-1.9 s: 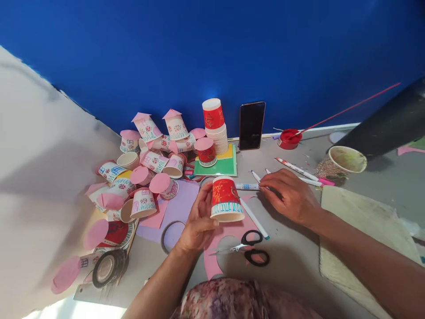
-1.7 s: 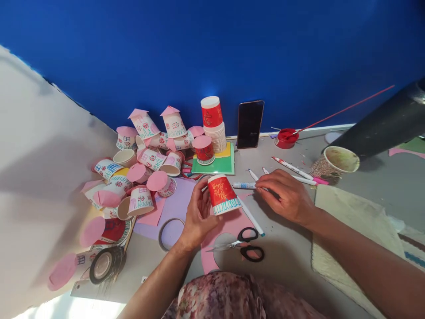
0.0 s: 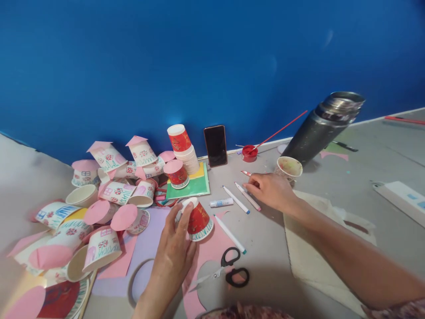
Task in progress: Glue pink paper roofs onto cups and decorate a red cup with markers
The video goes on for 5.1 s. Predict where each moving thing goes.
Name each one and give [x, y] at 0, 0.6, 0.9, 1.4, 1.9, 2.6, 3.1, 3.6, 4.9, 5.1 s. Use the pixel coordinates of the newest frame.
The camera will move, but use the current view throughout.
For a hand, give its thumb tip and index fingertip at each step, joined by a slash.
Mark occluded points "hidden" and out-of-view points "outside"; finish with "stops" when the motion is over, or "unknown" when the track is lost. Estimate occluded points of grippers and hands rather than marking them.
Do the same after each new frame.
long red paintbrush: [279, 131] [279, 131] [279, 131] [279, 131] [278, 132] [273, 124] [263, 122] [260, 126] [261, 191] [266, 195]
left hand: [188, 237]/[190, 205] [184, 234]/[186, 203] [184, 233]/[185, 202] [188, 232]/[180, 202] [193, 228]/[174, 201] [196, 231]/[180, 203] [197, 231]/[181, 202] [198, 232]/[183, 203] [200, 242]/[177, 205] [199, 245]/[178, 206]
right hand: [246, 183]/[253, 190] [249, 176]/[255, 187] [300, 130]/[301, 151] [304, 118]/[311, 140] [260, 126]/[261, 129] [255, 126]/[259, 126] [252, 133]/[257, 139] [249, 137]/[250, 137] [248, 190]/[244, 192] [253, 192]/[249, 197]

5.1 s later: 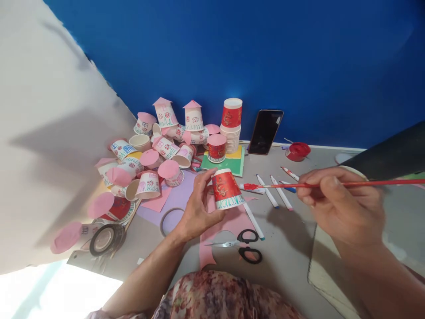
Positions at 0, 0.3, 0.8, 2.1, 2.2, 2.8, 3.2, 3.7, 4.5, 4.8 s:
red paper cup with blue and teal drawings: [226, 189] [222, 194] [224, 202] [226, 204] [226, 204] [227, 206] [227, 205] [230, 207] stops
long red paintbrush: [337, 184] [328, 191] [314, 198] [315, 197] [315, 197] [317, 197] [319, 195] [319, 198] [326, 195] [326, 194]
left hand: [228, 209]/[218, 171] [235, 211]/[218, 171] [242, 223]/[221, 171] [244, 226]/[219, 168] [244, 226]/[219, 168] [247, 231]/[222, 171] [247, 231]/[220, 170] [248, 232]/[224, 172] stops
right hand: [320, 177]/[308, 182] [296, 187]/[285, 189] [276, 195]/[270, 199] [277, 194]/[273, 201] [276, 195]/[272, 202] [275, 194]/[271, 203] [279, 193]/[276, 200] [274, 198]/[270, 205] [280, 194]/[275, 202] [281, 193]/[276, 200]

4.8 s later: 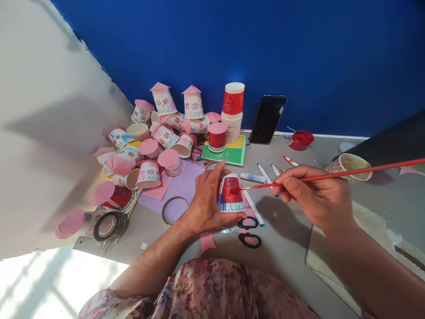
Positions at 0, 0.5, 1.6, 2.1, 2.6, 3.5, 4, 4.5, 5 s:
red paper cup with blue and teal drawings: [230, 193] [232, 190] [236, 189] [238, 190] [238, 190] [238, 189] [240, 187] [240, 187] [243, 189]
long red paintbrush: [327, 176] [332, 169] [340, 173] [343, 174] [353, 170] [360, 169] [367, 166] [374, 168] [377, 171]
left hand: [249, 220]/[225, 160] [245, 215]/[222, 160] [244, 213]/[220, 160] [245, 214]/[223, 161] [246, 213]/[225, 161] [242, 211]/[221, 161] [235, 207]/[229, 162] [235, 206]/[232, 167] [242, 211]/[236, 168]
right hand: [281, 177]/[276, 185] [303, 165]/[294, 174] [296, 173]/[287, 184] [293, 173]/[285, 183] [298, 171]/[289, 182] [301, 169]/[291, 181] [313, 165]/[301, 176] [314, 169]/[301, 179] [310, 173]/[299, 183]

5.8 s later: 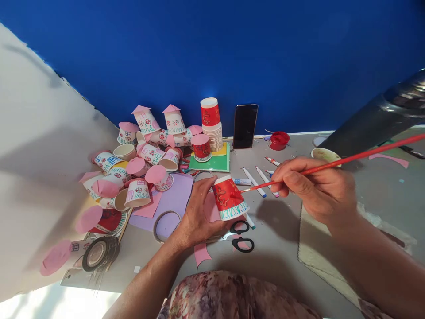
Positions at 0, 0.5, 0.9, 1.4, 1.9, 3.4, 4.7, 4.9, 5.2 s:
red paper cup with blue and teal drawings: [229, 198] [229, 197] [231, 199] [232, 199] [231, 196] [231, 196] [227, 187] [221, 187] [219, 189]
long red paintbrush: [327, 165] [328, 162] [333, 159] [335, 158] [337, 153] [354, 150] [274, 191] [324, 161] [309, 170]
left hand: [233, 219]/[220, 179] [230, 219]/[218, 179] [234, 221]/[221, 180] [234, 223]/[221, 180] [231, 220]/[218, 178] [233, 219]/[219, 178] [227, 208]/[220, 168] [222, 205]/[214, 169] [223, 207]/[215, 171]
right hand: [281, 173]/[274, 184] [286, 170]/[278, 184] [285, 168]/[276, 181] [285, 169]/[277, 183] [295, 160]/[285, 174] [299, 160]/[287, 174] [252, 196]/[245, 161] [288, 163]/[274, 156] [285, 172]/[273, 175]

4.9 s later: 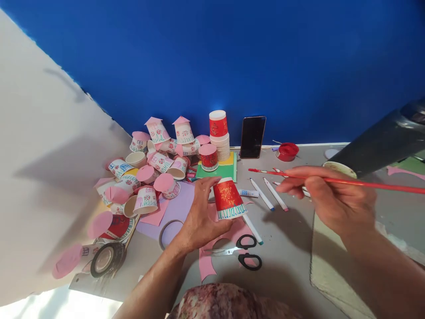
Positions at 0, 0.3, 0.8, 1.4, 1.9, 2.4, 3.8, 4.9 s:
red paper cup with blue and teal drawings: [228, 198] [227, 201] [229, 204] [230, 204] [233, 206] [233, 205] [237, 202] [240, 203]
long red paintbrush: [339, 181] [323, 189] [319, 198] [327, 199] [334, 195] hidden [368, 178] [359, 198]
left hand: [229, 217]/[222, 180] [230, 219]/[223, 183] [231, 223]/[226, 186] [230, 224]/[225, 187] [233, 226]/[229, 188] [233, 225]/[227, 187] [237, 222]/[224, 181] [237, 225]/[225, 183]
right hand: [299, 180]/[284, 172] [296, 190]/[284, 192] [282, 200]/[266, 207] [289, 202]/[272, 208] [285, 200]/[272, 208] unknown

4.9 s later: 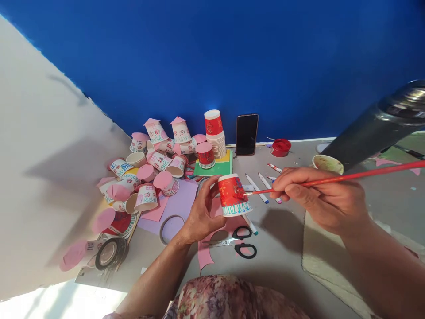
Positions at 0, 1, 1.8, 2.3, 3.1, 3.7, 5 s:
red paper cup with blue and teal drawings: [234, 196] [235, 197] [234, 194] [231, 193] [225, 189] [223, 189] [221, 189]
long red paintbrush: [329, 180] [335, 175] [341, 166] [349, 162] outside [286, 110] [262, 123]
left hand: [232, 216]/[220, 178] [231, 219]/[221, 178] [232, 217]/[221, 176] [231, 215]/[219, 176] [224, 205]/[214, 175] [220, 202]/[213, 176] [217, 205]/[213, 176]
right hand: [286, 185]/[278, 195] [292, 182]/[280, 194] [296, 173]/[284, 186] [309, 163]/[296, 175] [345, 120]/[336, 129] [276, 124]/[282, 119] unknown

